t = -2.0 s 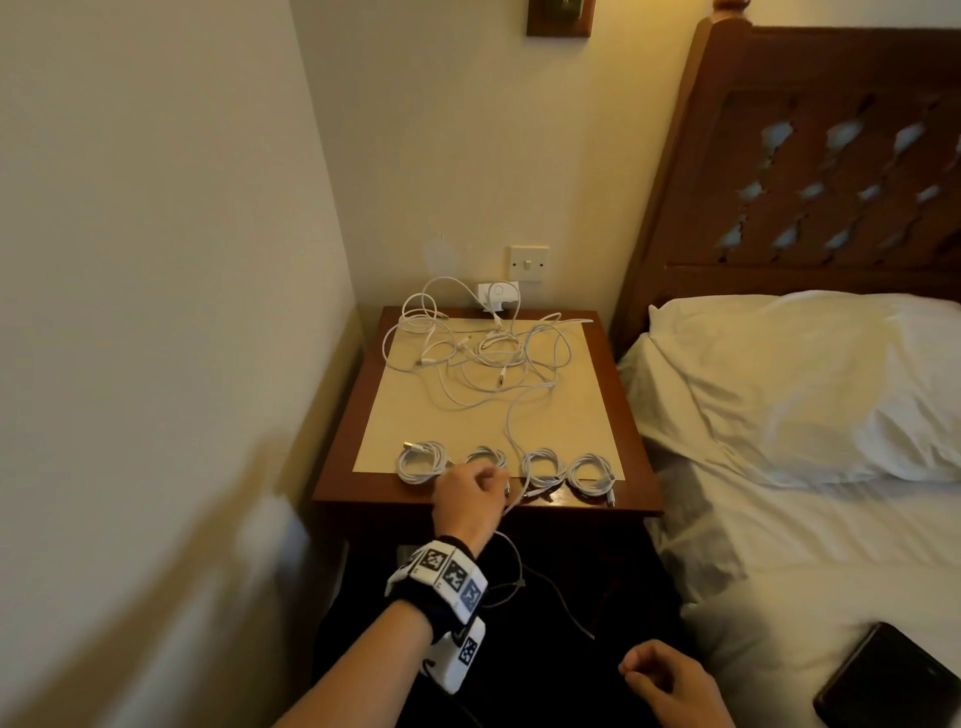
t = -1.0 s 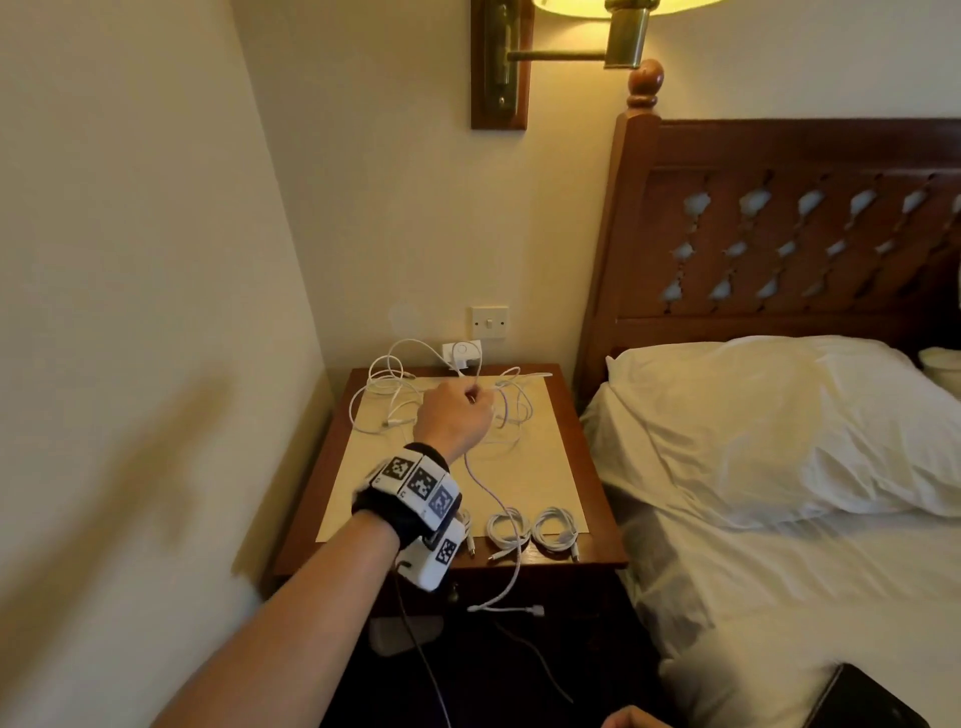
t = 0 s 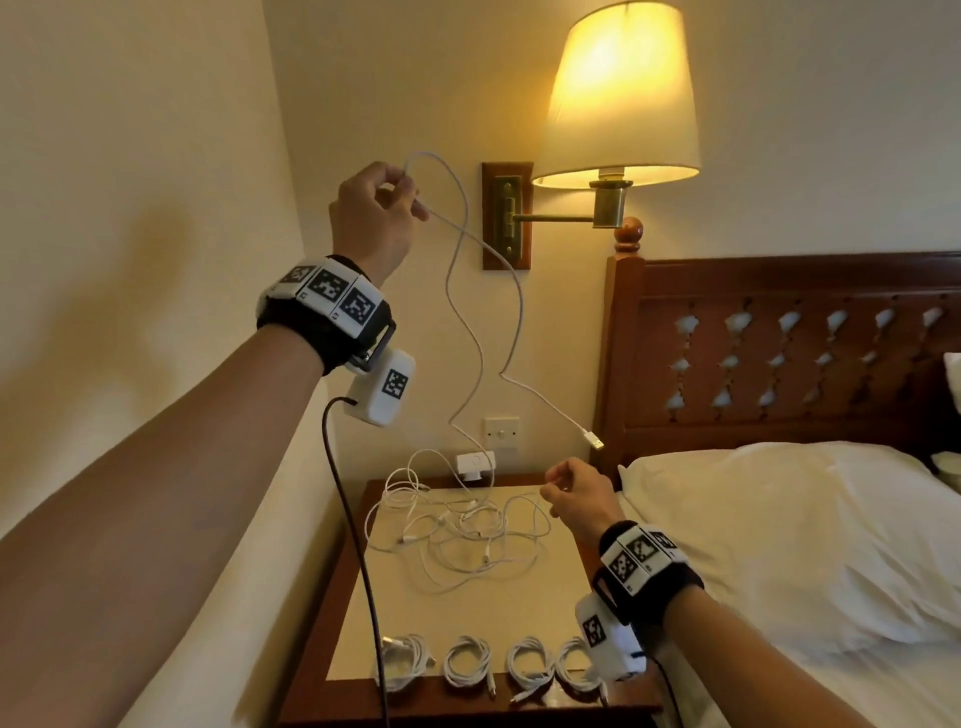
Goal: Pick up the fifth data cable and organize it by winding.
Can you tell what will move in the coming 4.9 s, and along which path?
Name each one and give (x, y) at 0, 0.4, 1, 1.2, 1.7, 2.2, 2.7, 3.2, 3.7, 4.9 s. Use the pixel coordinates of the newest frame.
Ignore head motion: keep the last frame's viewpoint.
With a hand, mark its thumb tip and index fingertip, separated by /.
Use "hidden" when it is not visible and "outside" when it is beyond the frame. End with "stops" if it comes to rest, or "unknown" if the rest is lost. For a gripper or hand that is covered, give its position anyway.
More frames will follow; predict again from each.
white USB data cable: (463, 240) (439, 128) (430, 254) (433, 300) (445, 335) (472, 420) (438, 421) (421, 444) (413, 498) (438, 339)
left hand: (405, 169)/(418, 185) (374, 17)/(395, 36) (336, 111)/(355, 131) (348, 175)/(361, 192) (382, 288)/(393, 303) (403, 303)/(415, 316) (390, 315)/(404, 325) (375, 354)/(382, 340) (381, 429)/(385, 420) (397, 230)/(392, 216)
right hand: (535, 482)/(544, 478) (438, 461)/(483, 446) (441, 466)/(445, 445) (465, 439)/(455, 443) (511, 258)/(507, 254) (527, 370)/(516, 371) (497, 438)/(490, 430) (481, 464)/(471, 452) (464, 472)/(459, 470) (519, 221)/(513, 227)

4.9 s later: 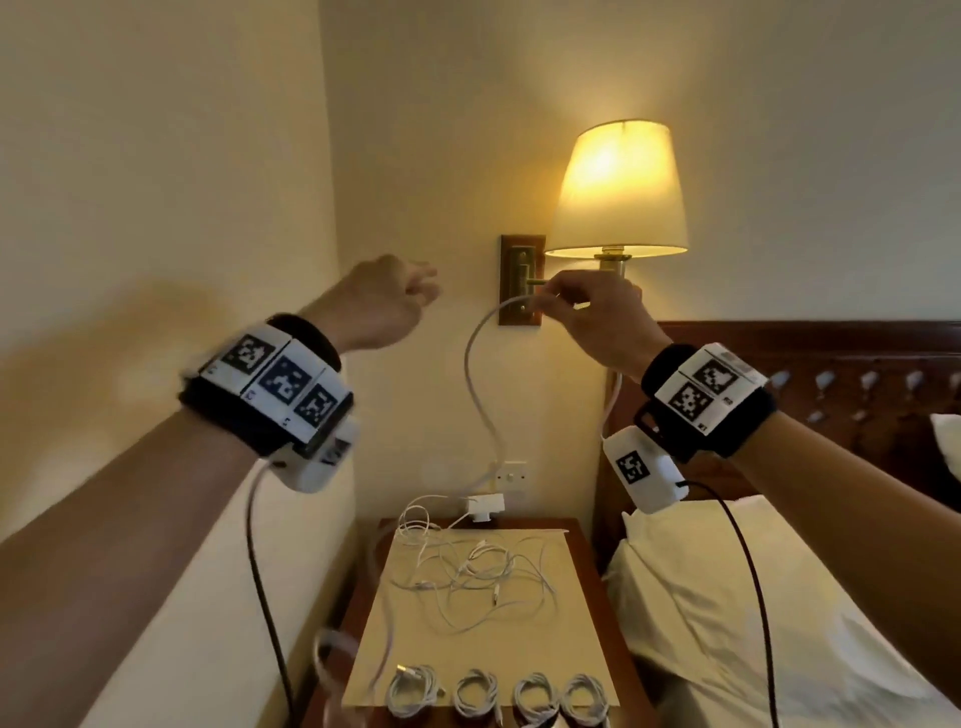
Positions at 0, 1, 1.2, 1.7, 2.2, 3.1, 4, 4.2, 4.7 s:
white USB data cable: (470, 383) (496, 379) (484, 330) (444, 440) (488, 376) (474, 419) (487, 420) (522, 427) (524, 418)
left hand: (444, 299)/(437, 287) (391, 341)/(394, 367) (436, 331)/(452, 353) (321, 334)/(327, 333) (485, 359)/(488, 407) (372, 388)/(376, 412) (419, 429)/(424, 436) (521, 448)/(528, 433) (478, 485)/(484, 515)
right hand: (537, 295)/(532, 299) (624, 411)/(631, 448) (632, 415)/(625, 411) (537, 466)/(551, 507) (494, 354)/(495, 393) (573, 429)/(594, 470) (572, 424)/(576, 459) (555, 405)/(559, 440) (616, 377)/(607, 397)

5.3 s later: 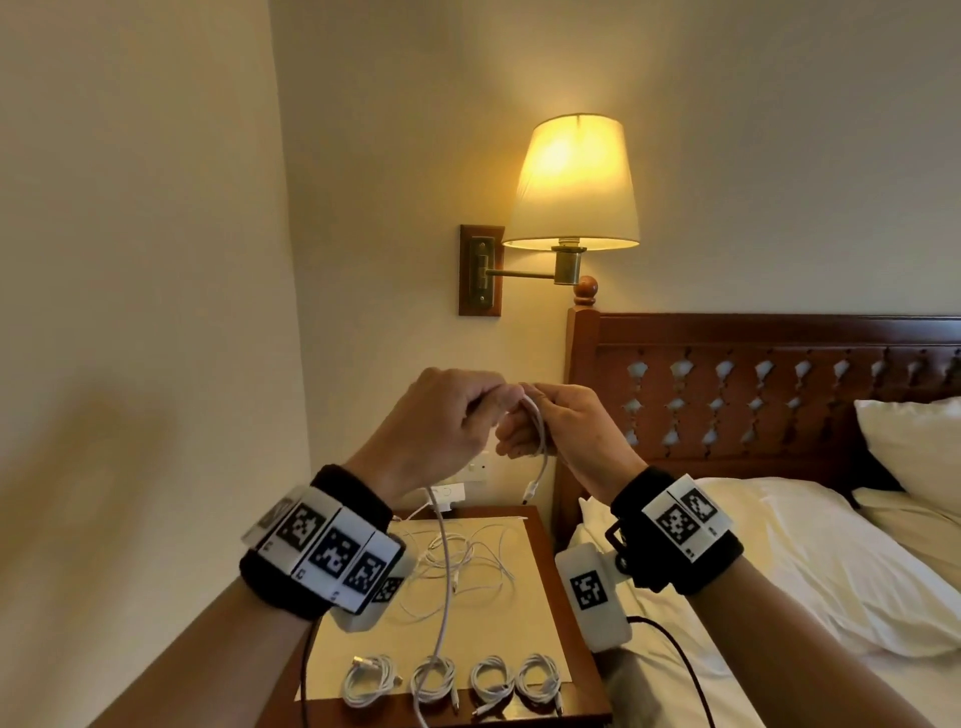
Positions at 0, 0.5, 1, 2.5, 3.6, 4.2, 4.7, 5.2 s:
white USB data cable: (529, 405) (496, 420) (532, 402) (499, 432) (505, 447) (564, 381) (528, 433) (510, 443)
left hand: (521, 389)/(504, 426) (492, 368)/(480, 404) (450, 495)/(445, 532) (462, 418)/(472, 459) (502, 392)/(476, 429) (455, 503)/(449, 538) (519, 450)/(501, 478) (503, 394)/(478, 414)
right hand: (523, 383)/(498, 412) (522, 393)/(503, 417) (564, 374)/(554, 381) (527, 386)/(519, 399) (519, 399)/(491, 430) (590, 340)/(578, 351) (519, 382)/(506, 413) (517, 397)/(489, 429)

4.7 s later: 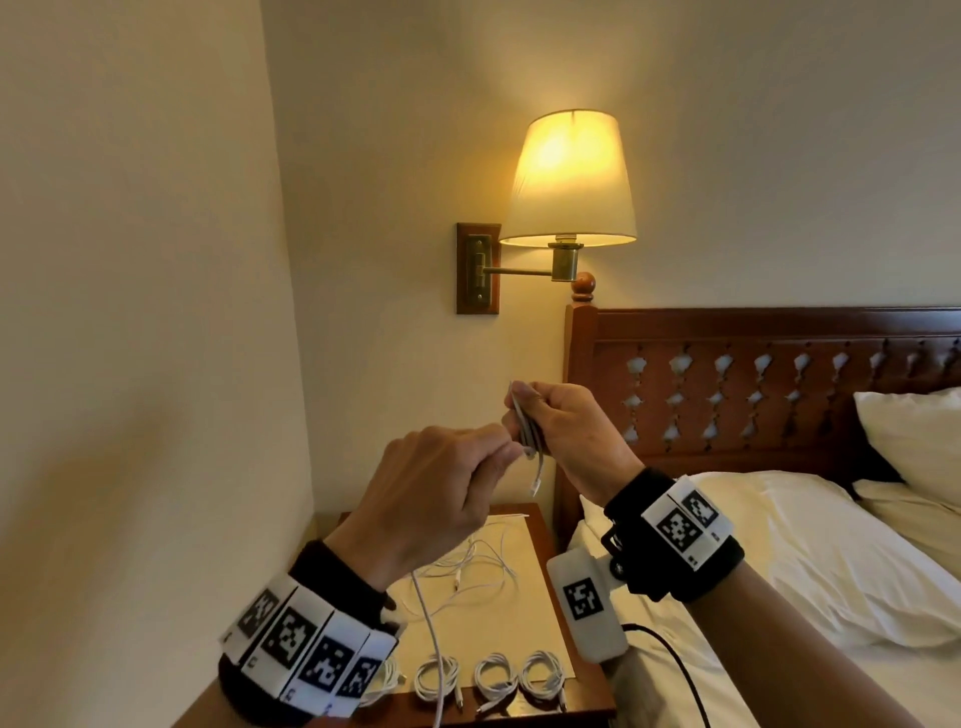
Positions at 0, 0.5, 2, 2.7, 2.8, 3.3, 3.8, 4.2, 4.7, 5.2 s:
white USB data cable: (527, 431) (509, 441) (490, 456) (493, 454) (486, 439) (475, 444) (485, 441) (465, 427) (470, 438) (489, 414)
left hand: (518, 448)/(499, 476) (501, 391)/(476, 413) (495, 411)/(487, 394) (481, 389)/(491, 431) (475, 387)/(479, 434) (463, 399)/(464, 437) (467, 393)/(467, 449) (443, 376)/(449, 433) (446, 382)/(446, 435) (451, 411)/(471, 429)
right hand: (516, 379)/(504, 411) (515, 395)/(487, 427) (497, 392)/(478, 422) (501, 378)/(480, 415) (505, 387)/(479, 417) (522, 410)/(514, 425) (493, 436)/(515, 436) (482, 468)/(487, 410) (503, 482)/(477, 455) (534, 401)/(512, 412)

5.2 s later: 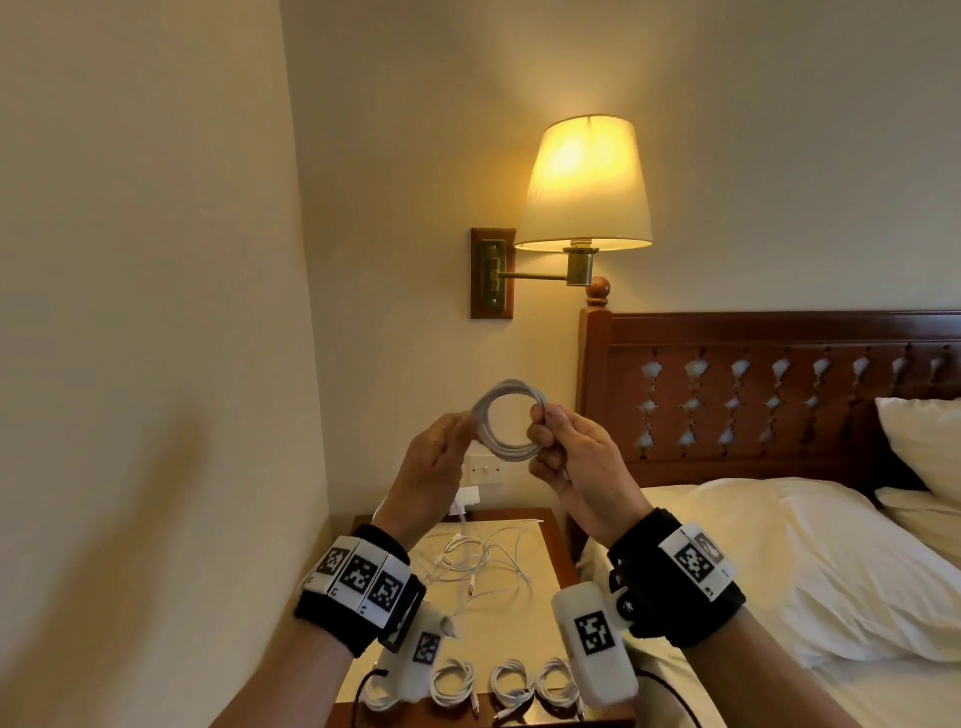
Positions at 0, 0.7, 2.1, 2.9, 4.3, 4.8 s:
white USB data cable: (509, 420) (522, 435) (499, 448) (523, 435) (490, 417) (506, 411)
left hand: (471, 417)/(490, 435) (524, 512)/(497, 550) (465, 438)/(484, 435) (431, 420)/(441, 435) (472, 413)/(504, 429) (495, 421)/(503, 456)
right hand: (554, 407)/(533, 418) (548, 416)/(526, 445) (533, 410)/(517, 432) (557, 405)/(548, 429) (521, 407)/(514, 425) (518, 380)/(507, 409)

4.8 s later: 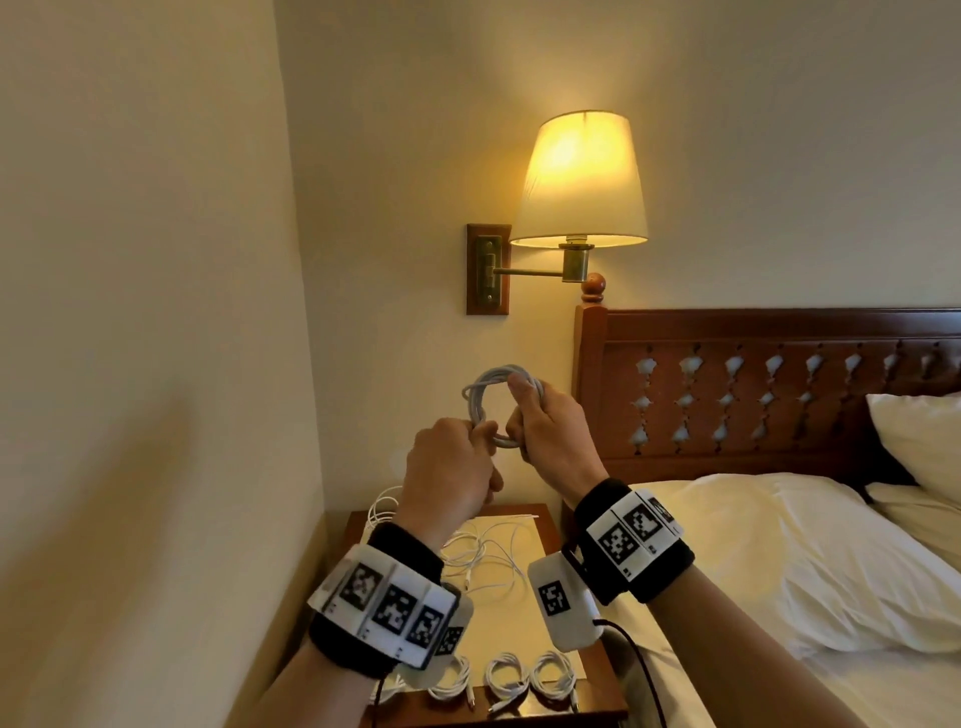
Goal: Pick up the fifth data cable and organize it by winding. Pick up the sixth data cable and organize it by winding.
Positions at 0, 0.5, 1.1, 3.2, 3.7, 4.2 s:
white USB data cable: (502, 405) (511, 406) (502, 399) hidden hidden (538, 616)
left hand: (490, 415)/(499, 450) (520, 458)/(496, 501) (476, 418)/(492, 431) unknown

